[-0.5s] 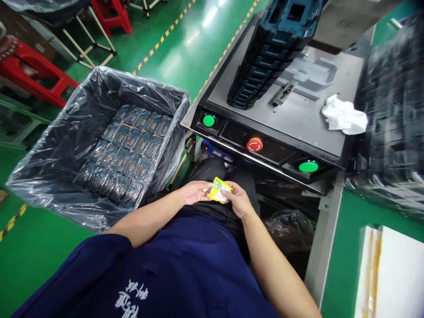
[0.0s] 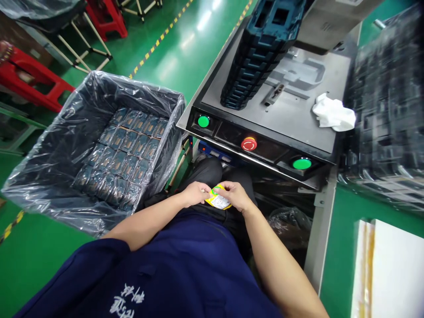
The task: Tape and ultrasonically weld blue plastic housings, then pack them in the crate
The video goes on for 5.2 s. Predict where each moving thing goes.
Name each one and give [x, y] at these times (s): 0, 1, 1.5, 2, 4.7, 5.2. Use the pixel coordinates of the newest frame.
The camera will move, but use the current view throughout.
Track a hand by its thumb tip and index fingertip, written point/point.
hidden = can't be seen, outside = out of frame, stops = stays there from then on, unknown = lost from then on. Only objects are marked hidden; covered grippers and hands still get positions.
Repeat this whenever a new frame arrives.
yellow candy packet: [219, 197] [227, 190] [228, 193] [228, 197] hidden hidden
small pale round candy: hidden [202, 177] [276, 205] hidden hidden hidden
left hand: [212, 196]/[212, 195] [205, 160]/[212, 176] [239, 173]/[252, 187] [252, 193]/[244, 155] unknown
right hand: [214, 191]/[215, 190] [232, 178]/[229, 181] unknown

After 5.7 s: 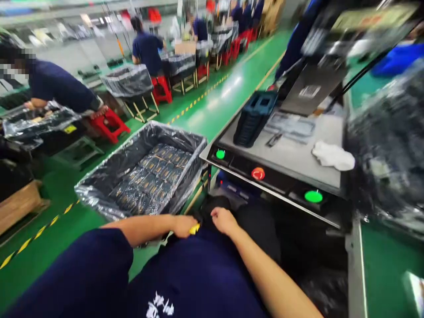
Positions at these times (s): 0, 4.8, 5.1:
blue plastic housing: [261, 102] hidden [249, 224]
yellow strip: hidden outside [291, 215]
right hand: [215, 220]/[209, 219] outside [298, 209]/[294, 208]

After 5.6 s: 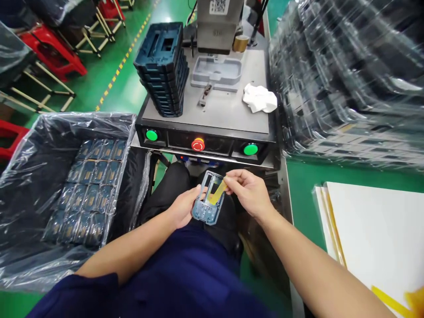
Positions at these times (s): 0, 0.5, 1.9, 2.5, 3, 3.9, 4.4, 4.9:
blue plastic housing: [209, 198] [213, 203] [213, 206] [216, 207] [206, 183] [223, 68] [219, 65] [214, 62]
yellow strip: [219, 192] [212, 192] [211, 192] [214, 193] [199, 181] [220, 75] [216, 72] [212, 69]
left hand: [203, 185]/[212, 190] [212, 187]/[218, 193] [212, 201]/[218, 201] [214, 203]/[220, 203] [211, 190]/[208, 180] [178, 186]/[177, 174] stops
right hand: [224, 177]/[225, 176] [220, 182]/[221, 182] [219, 186]/[215, 184] [221, 186]/[222, 184] [205, 201]/[216, 170] [227, 82]/[234, 59] unknown

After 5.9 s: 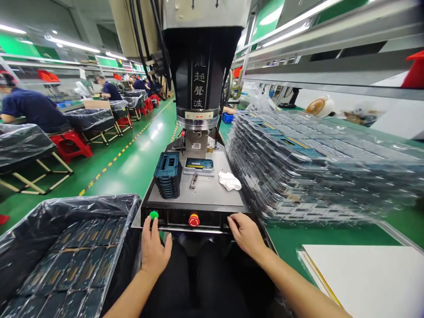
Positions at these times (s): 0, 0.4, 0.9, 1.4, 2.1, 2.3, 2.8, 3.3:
blue plastic housing: [199, 164] [199, 164] [199, 164] [199, 164] [199, 164] [197, 165] [197, 166] [209, 251]
yellow strip: [195, 167] [195, 167] [195, 167] [195, 167] [195, 167] [195, 168] [196, 169] [208, 243]
left hand: [168, 235]/[157, 218] [167, 249]/[158, 234] [153, 304]/[139, 308] [173, 291]/[154, 274] [180, 259]/[172, 243] [178, 258]/[170, 244] [177, 256]/[169, 244] [181, 257]/[171, 243]

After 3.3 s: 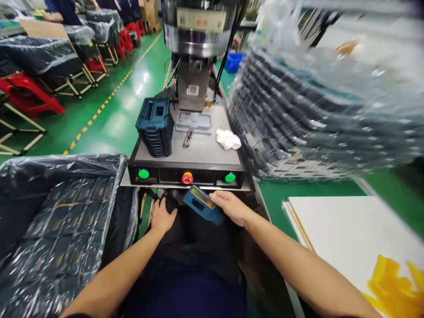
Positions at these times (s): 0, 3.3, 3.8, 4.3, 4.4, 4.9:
blue plastic housing: [204, 205] [365, 92] stops
yellow strip: [203, 198] [369, 88] stops
blue plastic housing: [154, 113] [164, 107] [171, 165] [178, 224] [183, 231] [208, 226]
yellow strip: hidden hidden hidden [394, 273] [402, 264] [250, 200]
left hand: [175, 208]/[166, 198] [173, 115]/[150, 103] unknown

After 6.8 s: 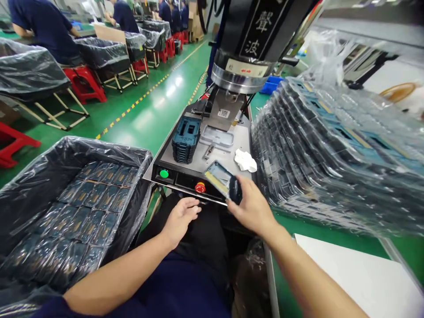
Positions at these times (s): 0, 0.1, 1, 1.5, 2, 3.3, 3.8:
blue plastic housing: [223, 181] [226, 163] [221, 136] stops
yellow strip: [217, 184] [221, 166] [215, 137] [211, 136] [213, 136] hidden hidden
left hand: [196, 206]/[195, 200] [184, 203]/[181, 195] [140, 207]/[133, 194] [140, 207]/[133, 195] [155, 202]/[150, 189] unknown
right hand: [230, 199]/[233, 174] [234, 180]/[237, 158] [224, 142]/[224, 138] [214, 140]/[213, 140] [219, 177]/[219, 182] [242, 196]/[240, 203] [243, 195]/[240, 201]

